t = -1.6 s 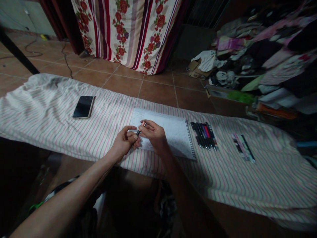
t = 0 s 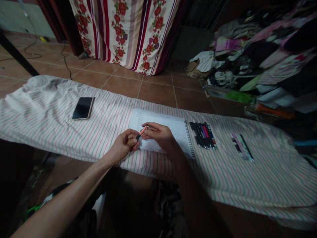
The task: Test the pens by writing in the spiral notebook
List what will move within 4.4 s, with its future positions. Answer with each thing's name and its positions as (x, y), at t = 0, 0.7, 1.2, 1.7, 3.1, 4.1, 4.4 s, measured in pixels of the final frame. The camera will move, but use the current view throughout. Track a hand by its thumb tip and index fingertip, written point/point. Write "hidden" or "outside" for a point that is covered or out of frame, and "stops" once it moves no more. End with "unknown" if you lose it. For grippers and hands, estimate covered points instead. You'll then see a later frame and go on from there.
black pen with orange cap: (139, 136) (139, 140) (139, 139) (138, 139) (137, 141) (135, 146) (134, 142)
left hand: (140, 140)/(139, 136) (141, 142)/(139, 138) (140, 142)/(139, 135) (141, 142)/(143, 137) (140, 143)/(143, 138) (141, 144)/(142, 144) (139, 143)/(140, 144)
right hand: (144, 131)/(142, 127) (143, 134)/(144, 135) (142, 128)/(149, 139) (141, 129)/(143, 131) (140, 132)/(139, 132) (139, 132)/(138, 134) (143, 133)/(140, 129)

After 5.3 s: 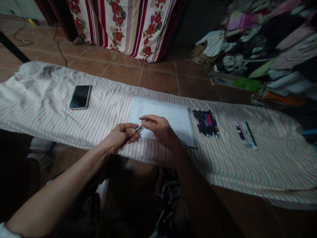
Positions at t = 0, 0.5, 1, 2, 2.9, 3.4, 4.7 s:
black pen with orange cap: (134, 132) (134, 131) (134, 130) (125, 120) (127, 120) (130, 117) (164, 125)
left hand: (139, 130)/(140, 131) (138, 128)/(141, 125) (137, 125)/(141, 120) (124, 115)/(126, 112) (127, 115)/(128, 111) (128, 113)/(130, 109) (144, 145)/(146, 146)
right hand: (142, 122)/(140, 119) (140, 118)/(140, 120) (141, 114)/(139, 113) (128, 137)/(127, 137) (130, 138)/(129, 135) (131, 131)/(133, 134) (151, 130)/(150, 128)

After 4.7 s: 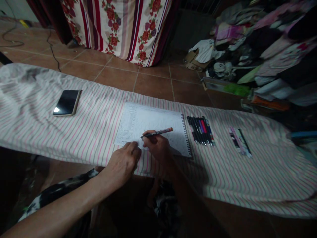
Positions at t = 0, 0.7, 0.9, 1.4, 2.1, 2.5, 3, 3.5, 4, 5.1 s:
black pen with orange cap: (157, 133) (159, 112) (153, 112) (150, 111) (150, 112) (149, 113) (148, 113) (158, 110) (209, 123) (250, 144)
left hand: (136, 156)/(138, 157) (139, 131)/(142, 129) (140, 131)/(142, 132) (139, 131)/(141, 132) (139, 130)/(142, 132) (138, 132)/(142, 131) (138, 132)/(142, 131) (141, 134)/(142, 130) (149, 152)/(153, 147) (148, 151)/(153, 147)
right hand: (143, 138)/(142, 137) (148, 109)/(147, 111) (143, 109)/(143, 110) (141, 109)/(140, 113) (141, 110)/(140, 112) (140, 112)/(138, 114) (140, 113)/(139, 117) (149, 113)/(150, 111) (204, 133)/(200, 131) (249, 150)/(250, 150)

